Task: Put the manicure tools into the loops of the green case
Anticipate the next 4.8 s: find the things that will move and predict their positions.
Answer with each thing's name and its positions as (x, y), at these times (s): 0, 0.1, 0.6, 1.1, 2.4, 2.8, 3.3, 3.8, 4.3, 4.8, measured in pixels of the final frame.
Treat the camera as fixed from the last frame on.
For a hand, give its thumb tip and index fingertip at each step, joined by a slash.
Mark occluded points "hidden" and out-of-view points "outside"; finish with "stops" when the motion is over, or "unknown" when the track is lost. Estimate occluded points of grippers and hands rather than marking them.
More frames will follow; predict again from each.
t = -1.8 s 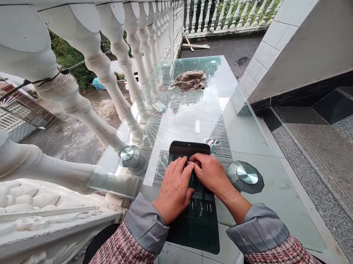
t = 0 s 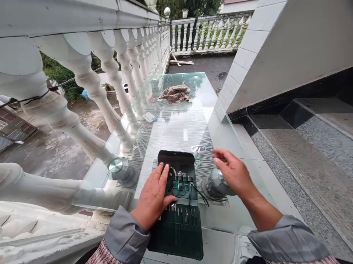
small green-handled scissors: (197, 158) (197, 158) (204, 161) (206, 162) hidden hidden (224, 178) stops
small green nail clipper: (197, 150) (197, 150) (197, 150) (197, 150) hidden (198, 153) (220, 155) (257, 159) (186, 193) (165, 198)
left hand: (170, 195)/(170, 165) (170, 195)/(169, 166) (161, 187)/(161, 167) (155, 187)/(161, 174) (162, 183)/(165, 175) (162, 183)/(164, 175) (163, 183)/(165, 176) (159, 181)/(165, 175) (157, 184)/(161, 177) (157, 186)/(161, 180)
right hand: (215, 158)/(212, 152) (213, 161)/(206, 156) (209, 168)/(211, 170) (217, 166)/(216, 171) (196, 159)/(190, 151) (201, 156)/(200, 156) (224, 155)/(224, 158) (257, 161)/(255, 156) (186, 181)/(188, 180) (173, 211)/(163, 214)

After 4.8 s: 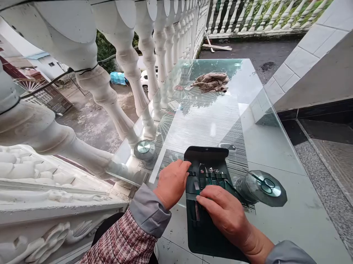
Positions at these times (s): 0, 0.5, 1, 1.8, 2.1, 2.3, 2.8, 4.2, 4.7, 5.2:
small green-handled scissors: (264, 183) (264, 183) (264, 183) (264, 183) (264, 183) (264, 183) (261, 179) (199, 189) (195, 200) (193, 196)
small green nail clipper: (196, 186) (195, 182) (195, 182) (195, 180) (194, 176) stops
left hand: (186, 173)/(190, 168) (184, 174)/(190, 168) (184, 176)/(190, 168) (185, 177)/(190, 167) (185, 177)/(190, 168) (185, 177)/(190, 168) (185, 173)/(190, 167) (202, 180)/(198, 168) (196, 182)/(193, 171) (184, 168)/(188, 160)
right hand: (207, 201)/(197, 201) (203, 199)/(194, 198) (200, 191)/(200, 193) (195, 189)/(195, 190) (196, 184)/(199, 180) (196, 183)/(201, 179) (257, 178)/(261, 174) (202, 193)/(206, 197) (205, 223)/(192, 217) (199, 213)/(191, 210)

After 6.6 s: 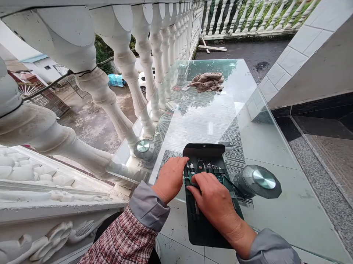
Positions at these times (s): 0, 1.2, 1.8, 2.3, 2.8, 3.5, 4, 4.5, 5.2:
small green-handled scissors: (190, 178) (197, 163) stops
left hand: (181, 168)/(188, 162) (210, 187)/(206, 190) (206, 184)/(202, 186) (205, 182)/(202, 183) (204, 181)/(203, 180) (204, 181)/(201, 183) (208, 184)/(201, 186) (211, 188)/(206, 189) (212, 190)/(207, 190)
right hand: (191, 184)/(194, 187) (215, 178)/(217, 181) (223, 175)/(219, 176) (213, 184)/(213, 189) (214, 185)/(211, 192) (215, 185)/(210, 187) (225, 174)/(220, 173) (224, 175)/(222, 167) (218, 167)/(212, 162)

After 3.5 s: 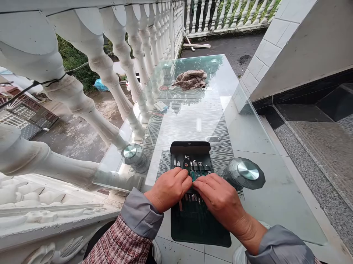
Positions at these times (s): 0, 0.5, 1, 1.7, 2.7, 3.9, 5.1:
dark cuticle nippers: hidden (207, 182) (207, 180) hidden hidden (213, 180) (210, 177)
left hand: (189, 182)/(187, 184) (192, 184)/(187, 187) (196, 189)/(192, 190) (198, 190)/(193, 191) (198, 190)/(193, 191) (197, 190)/(196, 189) (191, 180)/(187, 181)
right hand: (199, 185)/(195, 188) (208, 173)/(204, 172) (208, 173)/(206, 166) (202, 166)/(197, 162) (202, 171)/(193, 156) (221, 182)/(221, 181) (221, 174)/(220, 171)

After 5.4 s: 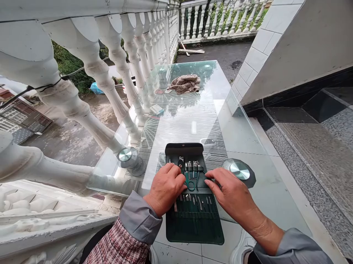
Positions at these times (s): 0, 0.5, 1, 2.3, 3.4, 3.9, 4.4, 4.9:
dark cuticle nippers: (201, 177) (199, 170) (200, 170) (193, 178) (191, 180) (195, 175) stops
left hand: (187, 185)/(181, 184) (181, 177)/(177, 184) (180, 178)/(177, 187) (186, 186)/(178, 189) (186, 186)/(177, 188) (172, 175)/(170, 179) (181, 183)/(174, 184) (170, 169)/(169, 174)
right hand: (209, 179)/(207, 179) (193, 184)/(194, 190) (191, 186)/(192, 195) (200, 164)/(194, 160) (199, 166)/(191, 156) (216, 176)/(208, 167) (191, 185)/(193, 191) (216, 167)/(214, 166)

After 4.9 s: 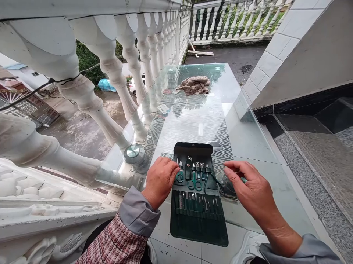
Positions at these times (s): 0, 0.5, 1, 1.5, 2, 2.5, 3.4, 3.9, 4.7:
dark cuticle nippers: (212, 178) (212, 178) (211, 177) (210, 177) (209, 177) (208, 176) (207, 171) stops
left hand: (179, 167)/(178, 172) (175, 164)/(176, 168) (177, 168)/(176, 171) (177, 172)/(176, 174) (177, 172)/(176, 174) (177, 175)/(176, 174) stops
right hand: (227, 169)/(224, 167) (220, 174)/(218, 175) (219, 175)/(217, 178) (217, 177)/(216, 180) (215, 179)/(213, 182) (210, 184)/(209, 187) (203, 183)/(204, 187) (208, 181)/(208, 185) (198, 188)/(202, 194)

